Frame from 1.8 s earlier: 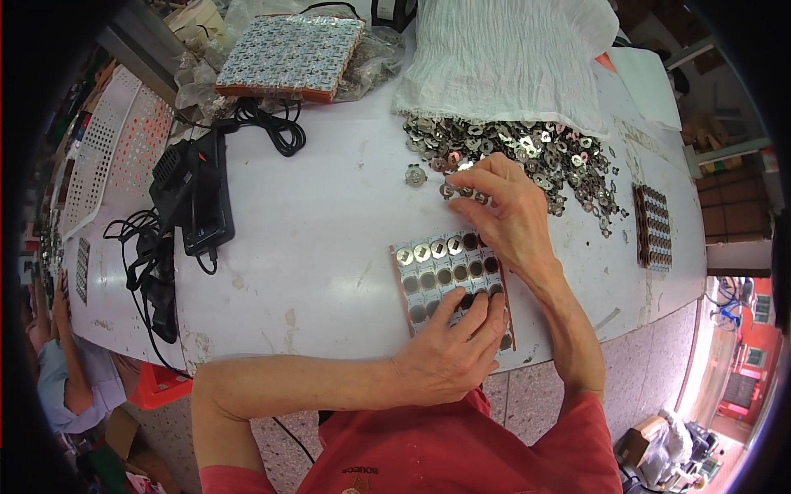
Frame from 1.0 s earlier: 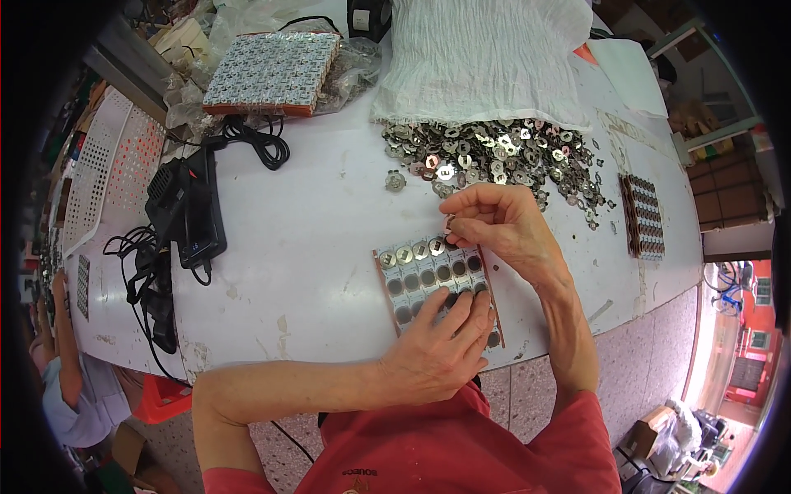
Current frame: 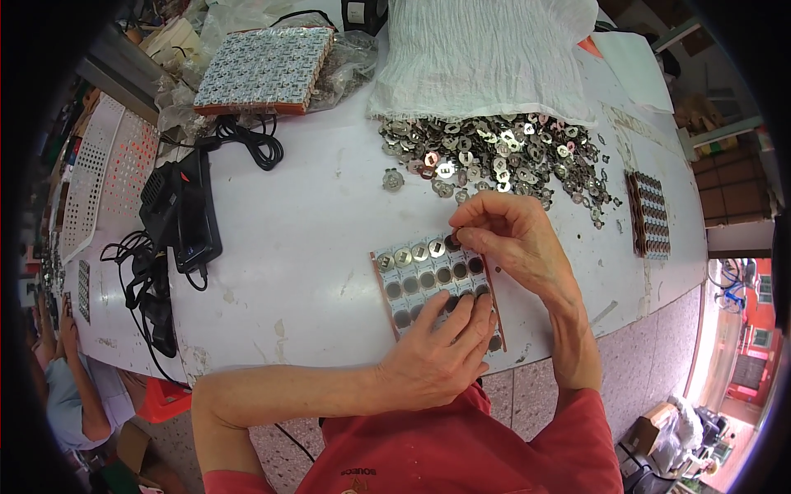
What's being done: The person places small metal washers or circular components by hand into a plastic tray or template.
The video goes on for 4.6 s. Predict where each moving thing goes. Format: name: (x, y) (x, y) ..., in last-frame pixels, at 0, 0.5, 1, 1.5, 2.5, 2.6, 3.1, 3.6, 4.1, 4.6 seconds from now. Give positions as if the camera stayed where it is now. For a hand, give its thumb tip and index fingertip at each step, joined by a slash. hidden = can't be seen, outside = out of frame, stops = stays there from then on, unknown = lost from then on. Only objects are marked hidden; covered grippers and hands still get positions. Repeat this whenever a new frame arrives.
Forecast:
round metal washer: hidden hidden hidden hidden hidden (462, 183) (462, 197) (468, 237) stops
right hand: (463, 233)/(454, 225) (455, 244)/(452, 234) (462, 249)/(460, 238) (465, 248)/(459, 239) (461, 191)/(465, 182) (463, 188)/(467, 181) (463, 197)/(457, 183) (473, 239)/(471, 228) (467, 239)/(469, 233) (476, 246)/(478, 238)

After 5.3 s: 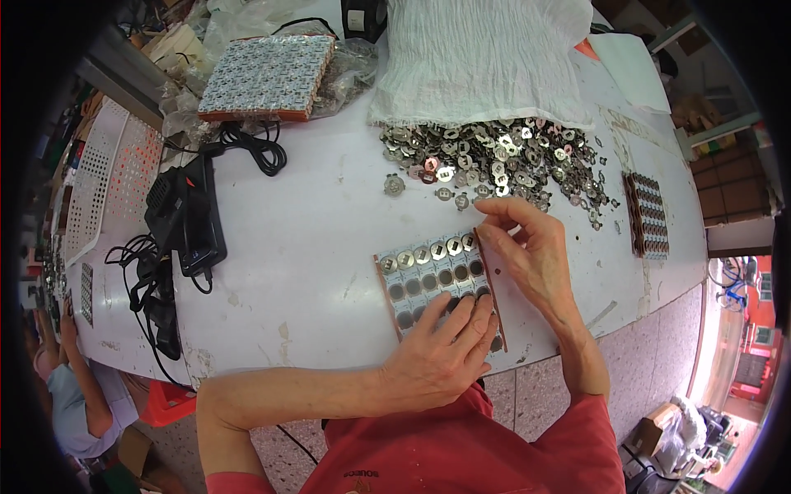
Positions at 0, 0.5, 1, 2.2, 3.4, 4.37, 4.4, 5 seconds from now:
gray tray with round slots and orange edges: (440, 299) (450, 293) stops
round metal washer: (444, 194) (444, 192) (452, 206) (418, 285) stops
round metal washer: hidden hidden hidden (460, 178) (460, 178) (462, 177) (461, 177) (471, 211)
left hand: (475, 370)/(489, 322) (481, 375)/(497, 322) (484, 384)/(491, 332) (487, 384)/(492, 336) (473, 375)/(483, 348) (480, 372)/(491, 333) stops
right hand: (483, 233)/(478, 214) (445, 198)/(448, 187) (460, 193)/(453, 193) (426, 285)/(426, 275) (429, 294)/(430, 284) (473, 182)/(469, 171) (472, 182)/(468, 171) (468, 220)/(460, 208)

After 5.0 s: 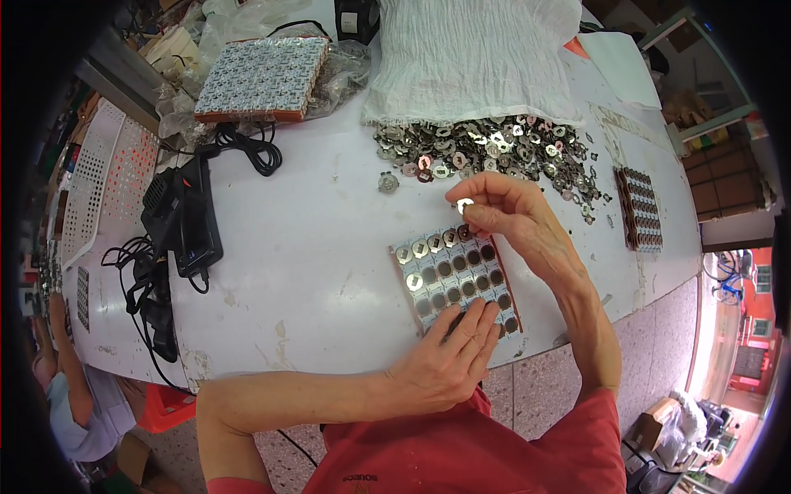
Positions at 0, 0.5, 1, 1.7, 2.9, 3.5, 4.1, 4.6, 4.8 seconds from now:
round metal washer: (465, 206) (428, 276) (427, 279) (429, 277) stops
round metal washer: (456, 197) (456, 197) (456, 197) (456, 197) (458, 196) (456, 240) (446, 268) stops
right hand: (462, 216)/(454, 205) (435, 274)/(431, 266) (438, 280)/(434, 267) (444, 279)/(438, 267) (467, 198)/(465, 190) (459, 241)/(453, 230) (451, 266)/(449, 257) (457, 278)/(452, 268) (456, 277)/(451, 267)

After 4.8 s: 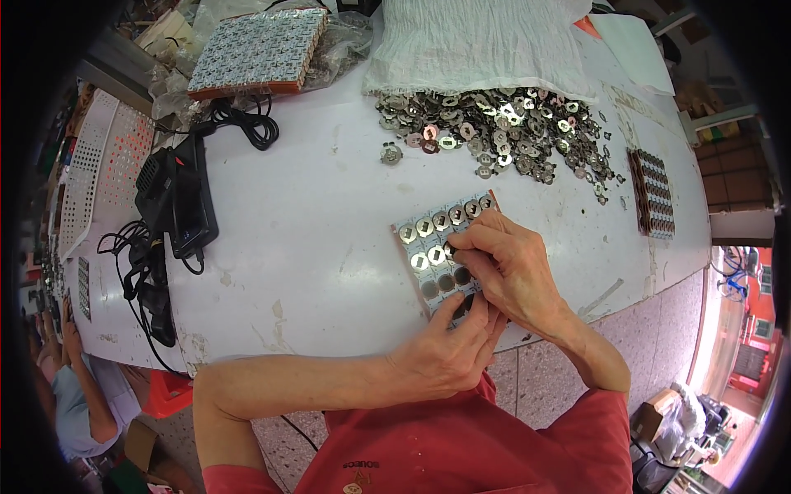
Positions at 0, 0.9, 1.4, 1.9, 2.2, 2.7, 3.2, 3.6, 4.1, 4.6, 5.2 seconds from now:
round metal washer: (483, 172) (488, 171) (489, 204) (473, 242) (473, 241) (470, 245) (478, 244) stops
round metal washer: hidden hidden hidden hidden hidden hidden hidden (496, 158) (502, 208) (492, 240) (492, 240)
right hand: (462, 255)/(457, 244) (488, 169)/(492, 164) (495, 201)/(488, 193) (484, 240)/(476, 231) (481, 242)/(480, 232) (478, 243)/(476, 234) (502, 178)/(502, 165) (497, 162)/(498, 158) (506, 202)/(499, 194) (496, 236)/(489, 225) (494, 240)/(492, 234)

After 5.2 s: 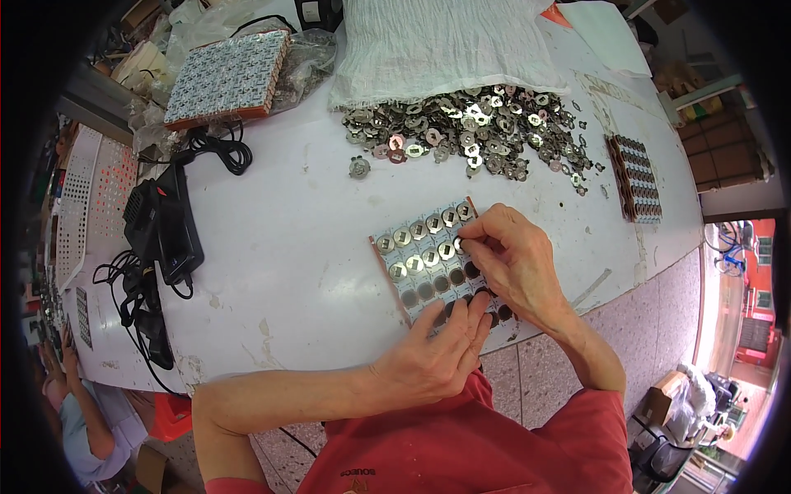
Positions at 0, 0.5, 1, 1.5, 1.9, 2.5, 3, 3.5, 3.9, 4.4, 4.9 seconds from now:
gray tray with round slots and orange edges: (441, 273) (441, 273) (441, 273) (441, 273) (441, 273) (441, 273) (441, 273) (441, 273) (454, 264) stops
round metal washer: hidden (471, 173) (451, 162) (473, 215) (480, 237) (478, 236) (478, 237) (484, 233) stops
round metal washer: hidden hidden hidden hidden hidden hidden hidden hidden (448, 150) (433, 143) (432, 148)
right hand: (470, 243)/(467, 237) (486, 189)/(483, 177) (453, 163)/(455, 154) (481, 213)/(473, 204) (487, 231)/(481, 223) (488, 235)/(484, 222) (486, 239)/(484, 228) (491, 226)/(489, 212) (454, 159)/(455, 147) (440, 145)/(449, 140) (441, 151)/(440, 146)

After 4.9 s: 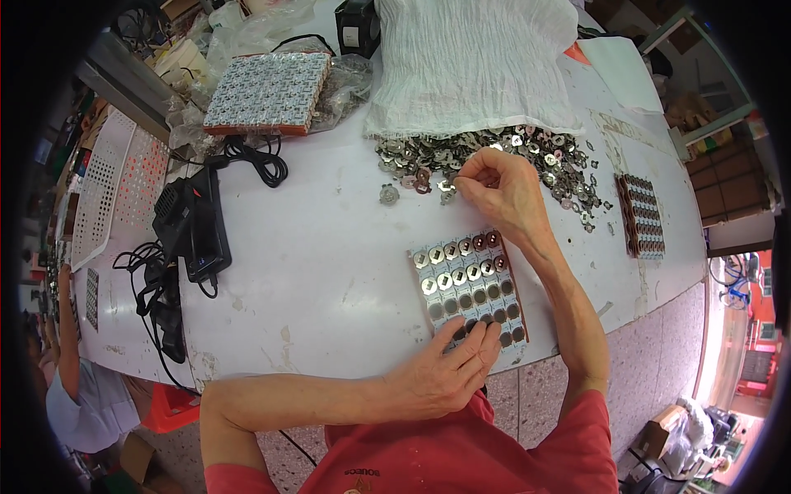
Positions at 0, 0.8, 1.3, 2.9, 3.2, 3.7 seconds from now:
round metal washer: (456, 182) (447, 308) (438, 320) (444, 308) stops
round metal washer: (447, 198) (447, 198) (447, 198) (447, 198) (450, 200) (470, 228)
left hand: (476, 377)/(489, 345) (465, 382)/(484, 357) (457, 387)/(483, 361) (472, 383)/(489, 353) stops
right hand: (464, 185)/(463, 179) (452, 310)/(449, 298) (448, 318)/(446, 308) (455, 210)/(451, 192) (455, 201)/(454, 190) (477, 225)/(466, 216)

